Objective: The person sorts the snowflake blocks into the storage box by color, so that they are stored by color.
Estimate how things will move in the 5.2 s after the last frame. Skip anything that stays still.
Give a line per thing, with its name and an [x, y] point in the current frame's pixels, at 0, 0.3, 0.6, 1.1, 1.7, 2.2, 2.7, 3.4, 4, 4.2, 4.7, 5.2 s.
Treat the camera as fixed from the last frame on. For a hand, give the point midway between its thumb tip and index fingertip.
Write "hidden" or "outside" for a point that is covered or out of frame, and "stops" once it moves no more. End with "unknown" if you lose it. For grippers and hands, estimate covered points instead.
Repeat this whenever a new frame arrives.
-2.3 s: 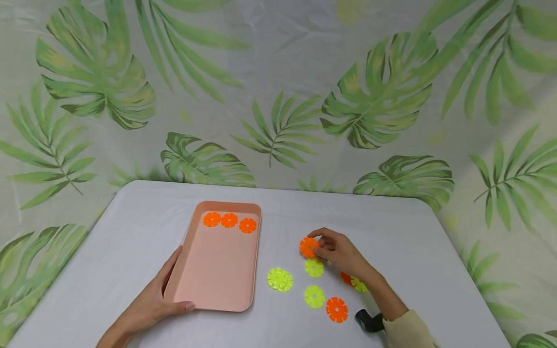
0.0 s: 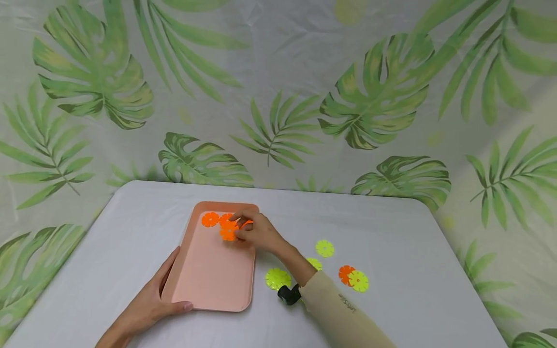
orange snowflake block: [229, 232] [223, 233] [220, 234] [211, 240] [208, 237] stops
right hand: [237, 227] [231, 229] [227, 230] [218, 237] [215, 236] [216, 235] [224, 231] [261, 225] [283, 236] [288, 239] [299, 249] [307, 261]

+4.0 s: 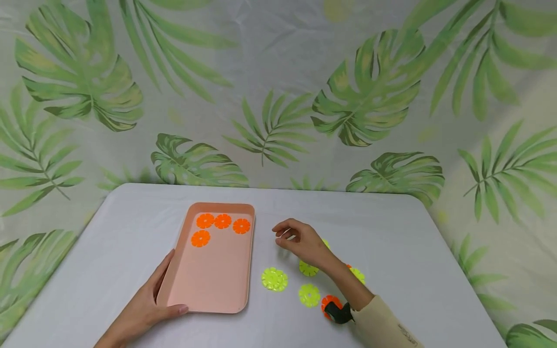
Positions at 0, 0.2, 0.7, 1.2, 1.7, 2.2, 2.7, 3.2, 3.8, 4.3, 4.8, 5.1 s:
orange snowflake block: [331, 306] [331, 306] [331, 306] [331, 306] [331, 306] [331, 306] [333, 307] [332, 305] [330, 284] [319, 267] [305, 257] [295, 252]
right hand: [278, 235] [283, 239] [294, 249] [303, 260] [312, 274] [322, 286] [332, 305] [331, 305] [326, 285] [318, 263] [306, 253] [296, 246]

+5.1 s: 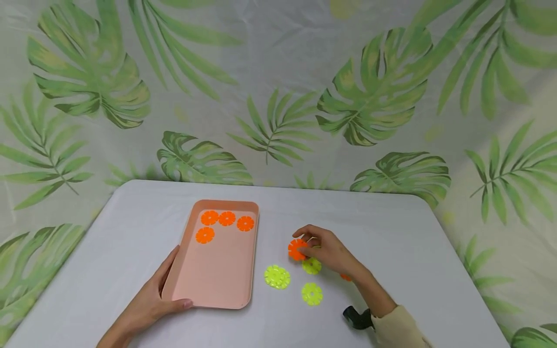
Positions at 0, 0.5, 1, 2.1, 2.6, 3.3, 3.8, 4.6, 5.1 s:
orange snowflake block: [298, 250] [281, 242] [266, 237] [239, 232] [230, 233] [226, 235] stops
right hand: [299, 244] [284, 236] [269, 232] [246, 226] [237, 228] [233, 232] [232, 231] [246, 217] [274, 214]

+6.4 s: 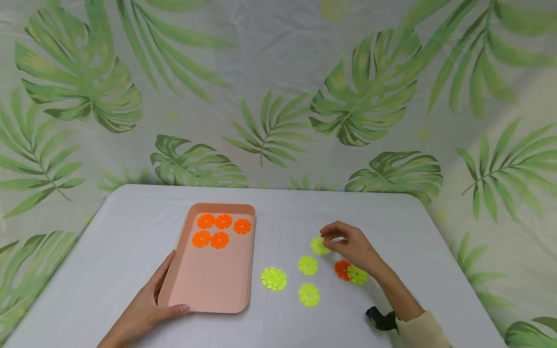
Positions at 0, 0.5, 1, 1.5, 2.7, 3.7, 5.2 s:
orange snowflake block: [343, 270] [343, 270] [344, 270] [343, 270] [313, 249] [267, 236] [240, 240]
right hand: [325, 238] [339, 254] [339, 264] [340, 268] [315, 243] [271, 231] [244, 235]

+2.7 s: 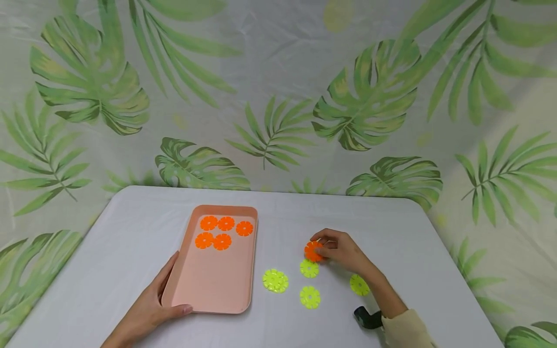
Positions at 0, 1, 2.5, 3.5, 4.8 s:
orange snowflake block: [314, 251] [269, 238] [243, 242] stops
right hand: [317, 245] [273, 232] [246, 237] [247, 231] [300, 223]

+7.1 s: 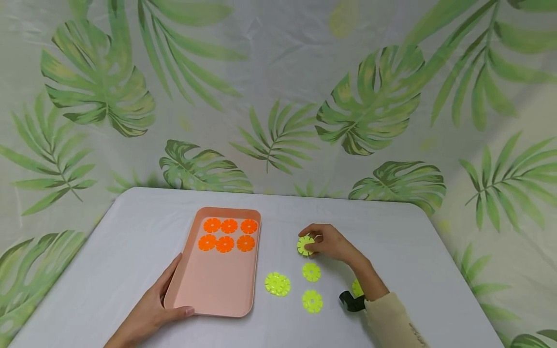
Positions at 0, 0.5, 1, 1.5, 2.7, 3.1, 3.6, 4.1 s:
neon yellow snowflake block: [305, 246] [284, 244] [261, 240] [241, 243] [206, 260] [202, 261] stops
right hand: [306, 243] [286, 240] [265, 236] [246, 238] [212, 256] [210, 257] [208, 256] [212, 251]

